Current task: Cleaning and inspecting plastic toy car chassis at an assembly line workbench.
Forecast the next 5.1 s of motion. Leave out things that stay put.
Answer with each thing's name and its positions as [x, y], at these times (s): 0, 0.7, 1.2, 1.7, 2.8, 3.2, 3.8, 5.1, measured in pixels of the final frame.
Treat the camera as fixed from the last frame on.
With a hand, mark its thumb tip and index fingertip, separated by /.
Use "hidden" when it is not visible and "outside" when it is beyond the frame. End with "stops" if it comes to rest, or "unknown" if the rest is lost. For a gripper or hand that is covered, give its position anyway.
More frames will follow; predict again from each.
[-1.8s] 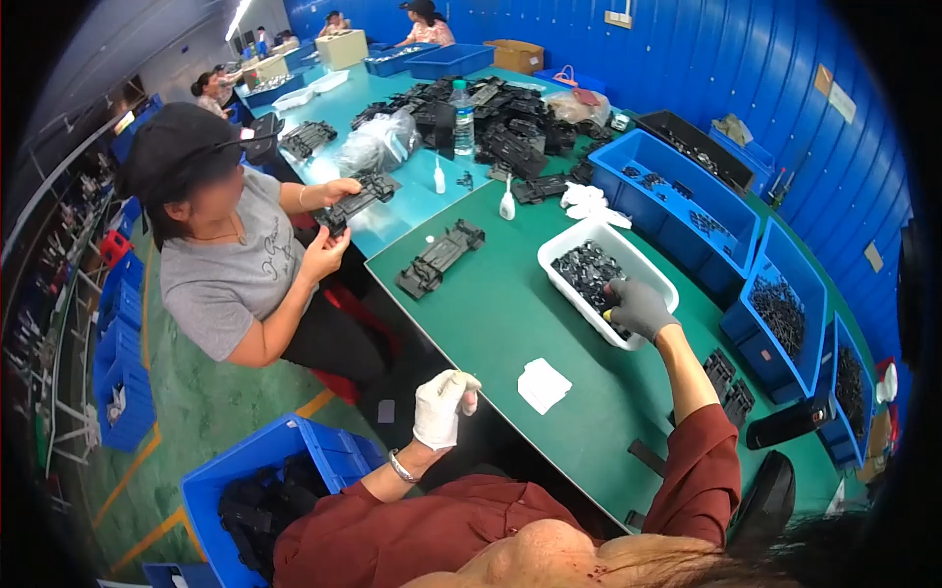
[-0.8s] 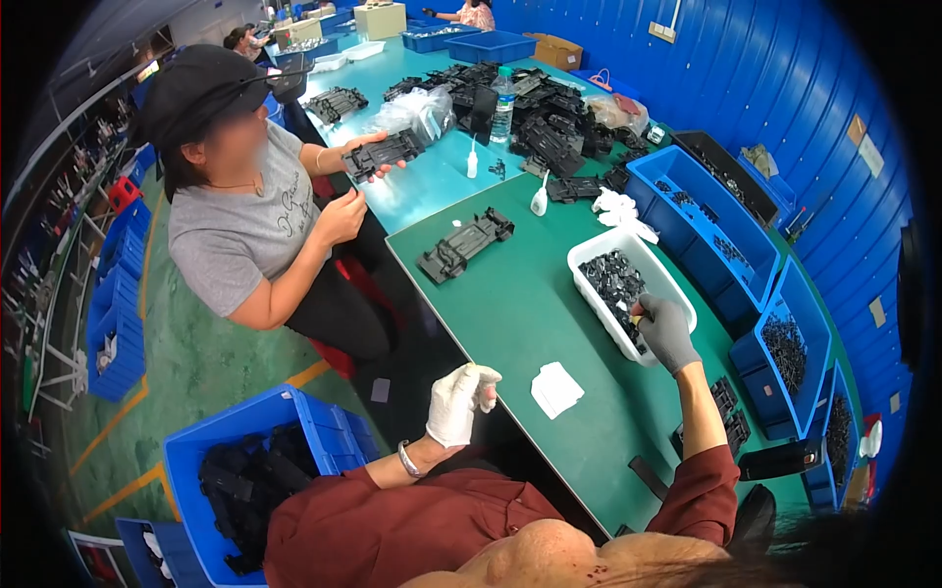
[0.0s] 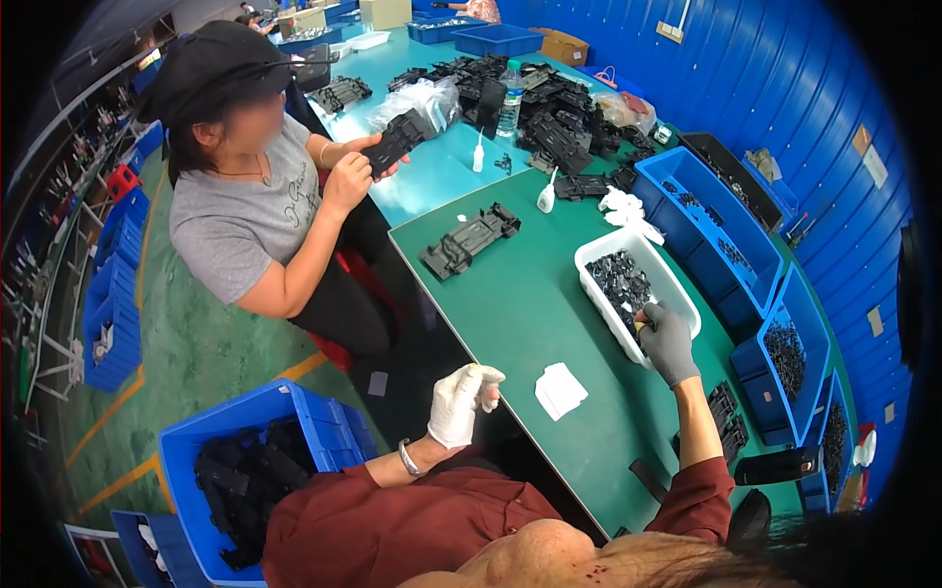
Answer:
left hand: [474, 366]/[497, 380] [475, 362]/[497, 376] [481, 370]/[505, 384] [525, 382]/[547, 399] [554, 391]/[569, 407] [495, 350]/[514, 363] [477, 346]/[497, 357] [469, 347]/[490, 355]
right hand: [647, 325]/[643, 322] [645, 327]/[637, 324] [649, 321]/[642, 313] [652, 334]/[646, 322] [664, 309]/[663, 308] [653, 316]/[648, 310] stops

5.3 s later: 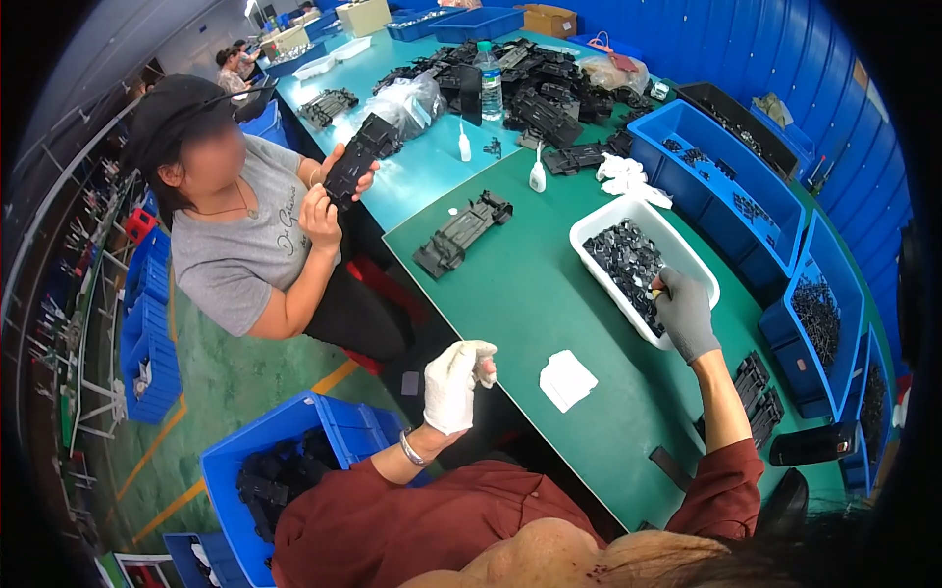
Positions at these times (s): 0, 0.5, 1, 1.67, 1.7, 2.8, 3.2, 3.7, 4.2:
small white glue bottle: [537, 175] [537, 175] [537, 175] [537, 175] [537, 175] [526, 166] [527, 169] [579, 231] [642, 407]
left hand: [467, 345]/[491, 351] [468, 345]/[492, 351] [459, 354]/[482, 357] [467, 366]/[486, 371] [468, 367]/[488, 371] [541, 164]/[525, 155] [538, 161]/[535, 164] [570, 203]/[571, 207] [632, 381]/[637, 377]
right hand: [666, 294]/[659, 288] [666, 295]/[660, 289] [666, 297]/[664, 291] [669, 296]/[666, 287] [670, 293]/[668, 284] [622, 413]/[624, 407] [618, 409]/[622, 408] [634, 406]/[643, 387] [638, 412]/[640, 391]

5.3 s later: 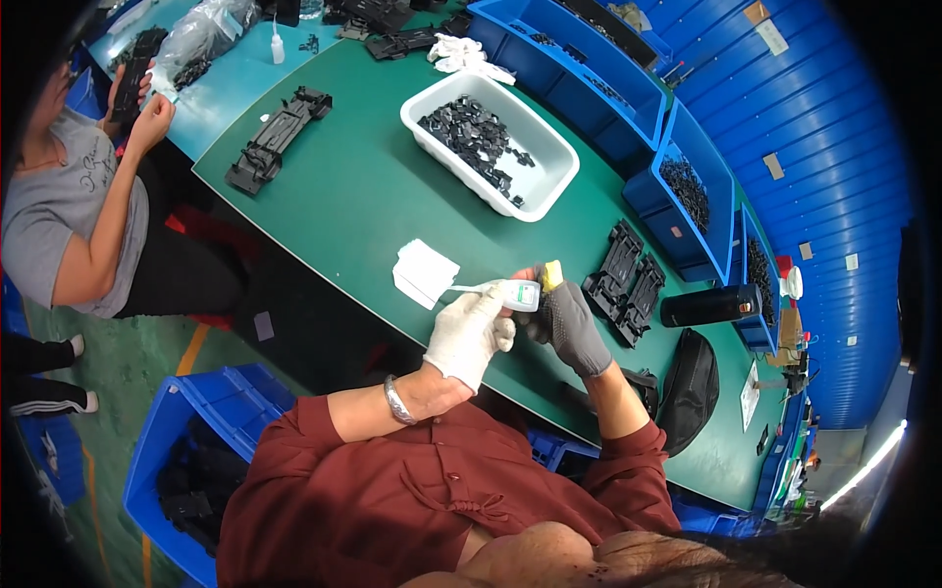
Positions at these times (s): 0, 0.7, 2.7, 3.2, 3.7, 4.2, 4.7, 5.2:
small white glue bottle: [512, 295] [503, 287] [502, 279] stops
left hand: [493, 290]/[509, 290] [494, 281]/[513, 287] [493, 273]/[518, 286] [503, 278]/[528, 280] stops
right hand: [546, 267]/[515, 292] [513, 287]/[520, 306] [516, 288]/[510, 297] [518, 282]/[513, 294] stops

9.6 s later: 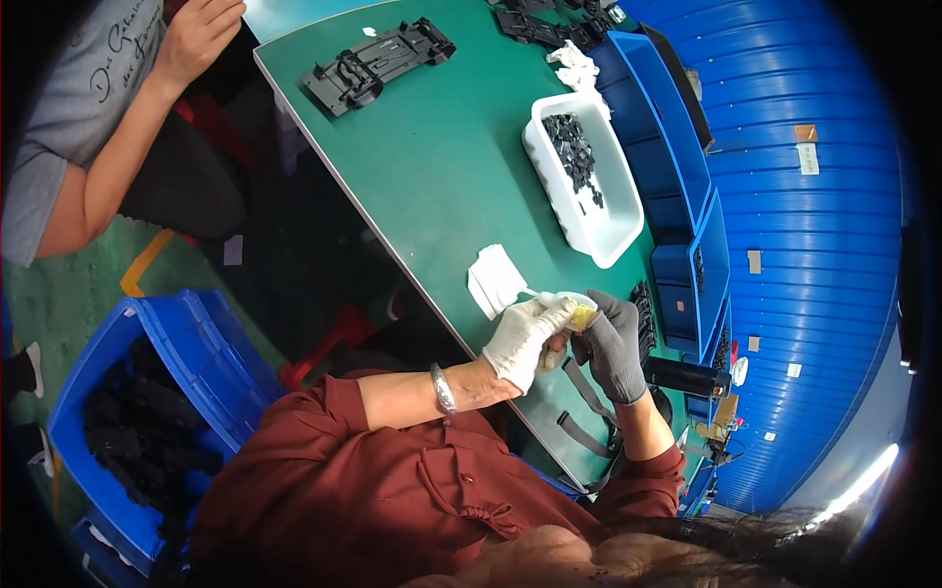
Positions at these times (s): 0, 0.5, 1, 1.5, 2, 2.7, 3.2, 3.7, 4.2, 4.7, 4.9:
small white glue bottle: [573, 301] [568, 300] [568, 299] [578, 322] [588, 330] [630, 234] [633, 237] [634, 239] [634, 236] [652, 249] [652, 249]
left hand: [569, 299]/[582, 312] [564, 295]/[576, 307] [559, 292]/[574, 304] [575, 308]/[582, 319] [580, 334]/[570, 328] [556, 377]/[567, 358] [473, 281]/[478, 260] [455, 246]/[462, 225] [437, 227]/[442, 205] [391, 241]/[397, 216] [335, 268]/[347, 248]
right hand: [577, 303]/[574, 326] [574, 301]/[569, 323] [574, 297]/[569, 322] [588, 321]/[565, 325] [575, 349]/[587, 317] [618, 229]/[621, 220] [621, 234]/[626, 224] [622, 237]/[626, 228] [620, 244]/[633, 230] [637, 289]/[647, 270] [625, 298]/[624, 285]

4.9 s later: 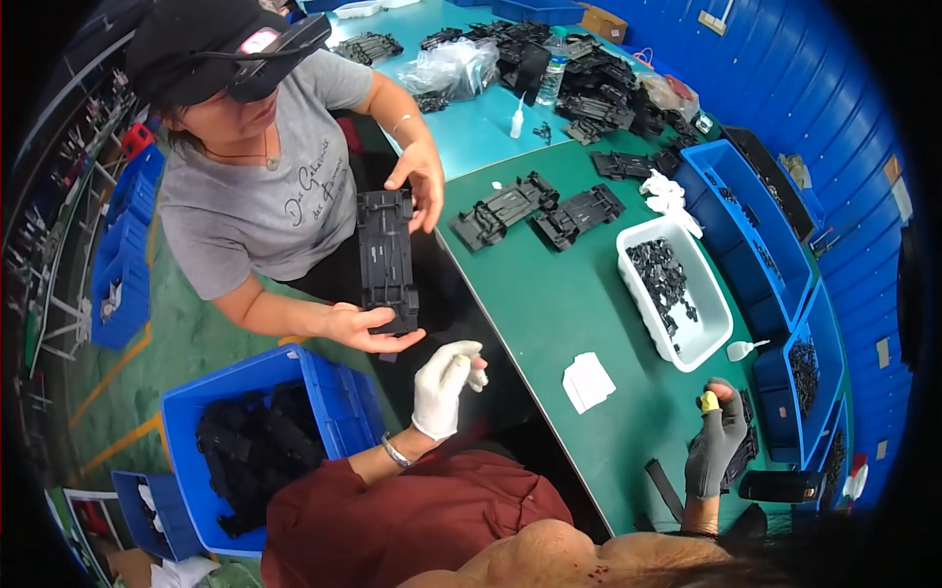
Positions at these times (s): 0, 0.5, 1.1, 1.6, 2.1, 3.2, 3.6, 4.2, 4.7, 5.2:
black toy car chassis: [387, 262] [387, 262] [407, 275] [491, 306] [540, 440] [488, 470] [501, 451] [465, 406] [445, 404] [427, 422]
black toy car chassis: [577, 216] [577, 216] [577, 216] [577, 216] [577, 216] [577, 216] [577, 216] [577, 216] [574, 213] [509, 413]
left hand: [465, 357]/[477, 346] [440, 366]/[455, 357] [441, 377]/[455, 366] [490, 412]/[498, 355] [436, 376]/[472, 367] [462, 396]/[477, 399] [466, 422]/[499, 415] [434, 363]/[479, 365] [417, 364]/[460, 364] [399, 366]/[456, 375]
right hand: [710, 399]/[710, 387] [497, 302]/[490, 280] [418, 273]/[409, 273] [497, 322]/[481, 311] [581, 451]/[564, 427] [534, 496]/[506, 481] [529, 487]/[507, 474] [590, 246]/[579, 247] [575, 223]/[575, 228] [547, 401]/[545, 418]

